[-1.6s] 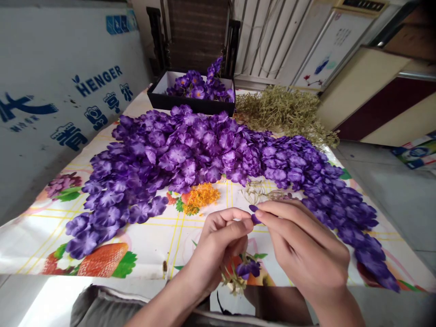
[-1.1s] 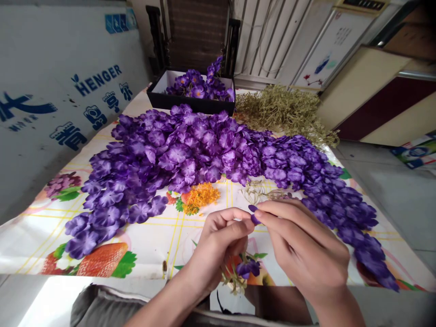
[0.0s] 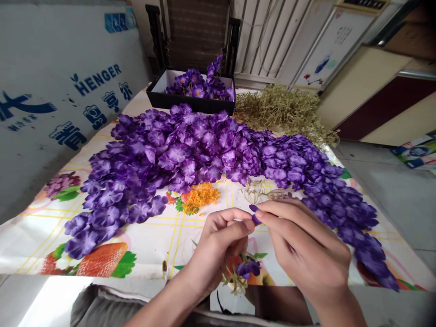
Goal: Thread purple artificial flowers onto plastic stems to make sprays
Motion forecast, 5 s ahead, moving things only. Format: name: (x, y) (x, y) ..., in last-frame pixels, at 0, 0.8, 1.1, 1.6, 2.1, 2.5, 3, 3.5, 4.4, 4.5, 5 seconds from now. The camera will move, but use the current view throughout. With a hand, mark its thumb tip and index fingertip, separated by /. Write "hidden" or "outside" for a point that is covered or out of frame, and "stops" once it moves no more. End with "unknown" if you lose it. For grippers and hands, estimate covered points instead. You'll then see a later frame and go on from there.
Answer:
plastic stem with purple flowers: (242, 272) (241, 257) (242, 259) (239, 254) (240, 268) (243, 308) (233, 307) (226, 242) hidden hidden hidden
small purple fabric flower: (255, 214) (252, 216) (257, 215) (261, 212) (266, 226) (290, 285) (283, 289) (225, 204) (271, 216) (271, 215) (272, 211)
orange plastic flower center: hidden hidden hidden hidden hidden hidden hidden (259, 198) (279, 209) (280, 208) hidden
left hand: (256, 221)/(252, 234) (248, 218)/(244, 225) (255, 225)/(251, 231) (252, 219)/(248, 224) (261, 220)/(261, 233) (287, 283)/(281, 303) (280, 294)/(273, 311) (224, 208)/(227, 229) (270, 221)/(268, 242) (272, 221)/(271, 242) (269, 220)/(273, 231)
right hand: (272, 220)/(254, 223) (252, 226)/(247, 222) (267, 208)/(264, 213) (286, 196)/(271, 191) (268, 221)/(261, 200) (242, 198)/(238, 197) (213, 183)/(213, 186) (261, 196)/(263, 196) (282, 219)/(283, 219) (280, 222)/(283, 221) (276, 218)/(280, 220)

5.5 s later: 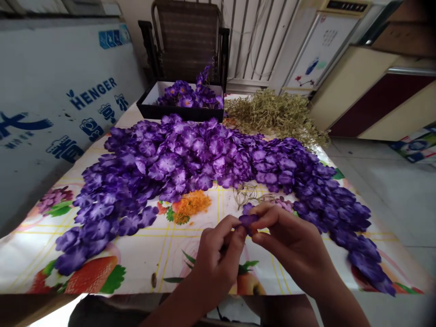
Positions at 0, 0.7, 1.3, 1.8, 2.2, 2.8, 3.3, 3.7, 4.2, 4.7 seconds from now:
small purple fabric flower: (247, 221) (264, 236) (271, 207) (271, 205) (265, 208) (260, 209) (258, 283) (271, 282) (277, 282) (251, 291)
large purple fabric flower: hidden hidden hidden hidden hidden hidden (222, 219) (234, 238) (220, 235) (223, 244)
left hand: (245, 227)/(247, 245) (253, 248)/(257, 253) (255, 257)/(265, 250) (186, 189)/(192, 189) (177, 190)/(179, 192) (164, 178)/(165, 185) (224, 218)/(209, 234) (229, 236)/(207, 250) (194, 220)/(191, 248) (207, 229)/(204, 274)
right hand: (251, 234)/(255, 232) (258, 242)/(255, 232) (267, 206)/(269, 204) (268, 203)/(269, 203) (260, 209)/(262, 206) (257, 209)/(257, 206) (255, 268)/(253, 282) (266, 269)/(262, 280) (276, 267)/(270, 276) (243, 272)/(237, 286)

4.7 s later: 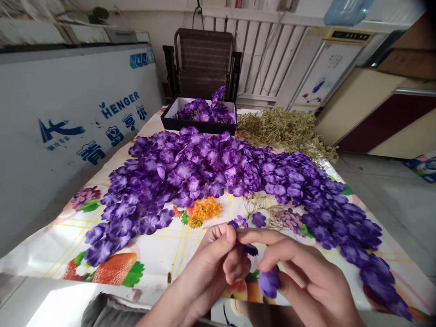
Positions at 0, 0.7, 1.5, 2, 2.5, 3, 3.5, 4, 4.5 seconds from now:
small purple fabric flower: (269, 281) (271, 280) (259, 295) (250, 233) (254, 238) (258, 245) (273, 239) (296, 210) (294, 214)
large purple fabric flower: (244, 241) (244, 237) (233, 232) (199, 225) (187, 210) (247, 235) (267, 243) (294, 213) (291, 216)
large purple fabric flower: hidden hidden hidden (232, 219) (205, 229) (181, 237) stops
left hand: (234, 225)/(227, 266) (233, 225)/(235, 247) (239, 238)/(228, 247) (191, 223)/(177, 229) (179, 214)/(170, 204) (243, 242)/(250, 244) (261, 252)/(274, 244) (240, 231)/(239, 231) (238, 228)/(242, 230)
right hand: (261, 266)/(258, 275) (270, 266)/(264, 275) (260, 279)/(252, 293) (244, 228)/(242, 231) unknown

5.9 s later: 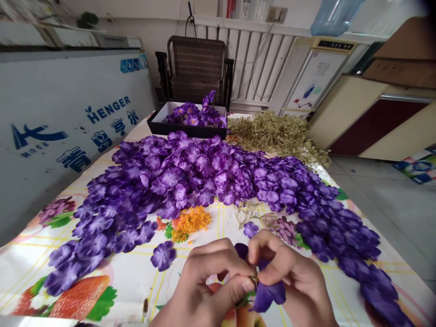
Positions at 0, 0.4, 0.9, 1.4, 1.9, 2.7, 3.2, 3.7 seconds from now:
plastic stem with purple flowers: (245, 262) (241, 268) (230, 254) (233, 254) (216, 247) (227, 247) (224, 294) outside
small purple fabric flower: (268, 287) (265, 303) (247, 263) (245, 265) (205, 221) hidden hidden hidden
large purple fabric flower: (267, 292) (263, 308) (244, 267) (243, 269) (204, 222) hidden hidden hidden
left hand: (256, 279)/(260, 289) (253, 293)/(251, 310) (234, 268)/(234, 280) (235, 270)/(235, 283) (214, 227)/(217, 244) (209, 232)/(213, 226) (231, 277)/(237, 288) outside
right hand: (259, 281)/(267, 292) (248, 296)/(260, 304) (249, 267)/(245, 275) (243, 264)/(241, 275) (234, 258)/(229, 253) (235, 250)/(237, 257) (253, 225)/(251, 230) (249, 226)/(241, 226)

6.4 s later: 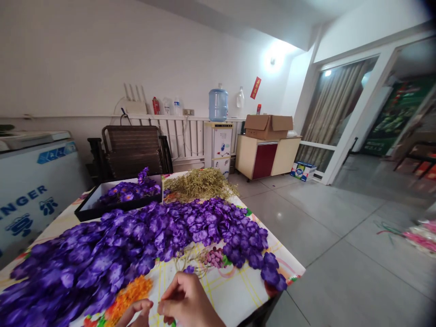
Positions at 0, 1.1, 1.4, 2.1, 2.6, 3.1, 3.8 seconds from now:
plastic stem with purple flowers: hidden outside (166, 321) (166, 322) (173, 311) (177, 314) (163, 306)
orange plastic flower center: hidden (157, 302) (162, 295) (172, 278) hidden hidden hidden
right hand: (148, 310)/(166, 298) (153, 302)/(162, 304) (177, 275)/(183, 278) (175, 276)/(175, 278) (185, 266)/(187, 271) (241, 247)/(242, 245) (222, 242)/(226, 245)

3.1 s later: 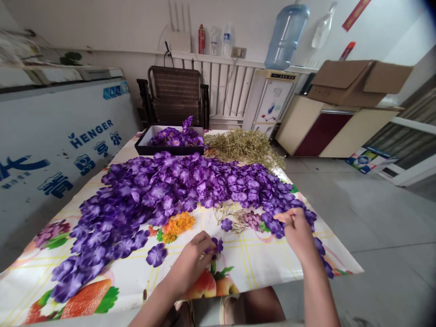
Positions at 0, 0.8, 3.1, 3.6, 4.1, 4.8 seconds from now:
plastic stem with purple flowers: (215, 247) (206, 240) stops
large purple fabric flower: (157, 254) (157, 254) (157, 254) (157, 254) (157, 254) (147, 262)
small purple fabric flower: hidden (255, 210) (200, 249) (226, 226) (231, 226) (232, 225)
left hand: (211, 252)/(218, 256) (207, 234)/(207, 230) unknown
right hand: (285, 216)/(289, 215) (271, 206)/(273, 211) (192, 244)/(197, 241) (225, 228)/(226, 224) (229, 230)/(232, 225) (232, 225)/(234, 222)

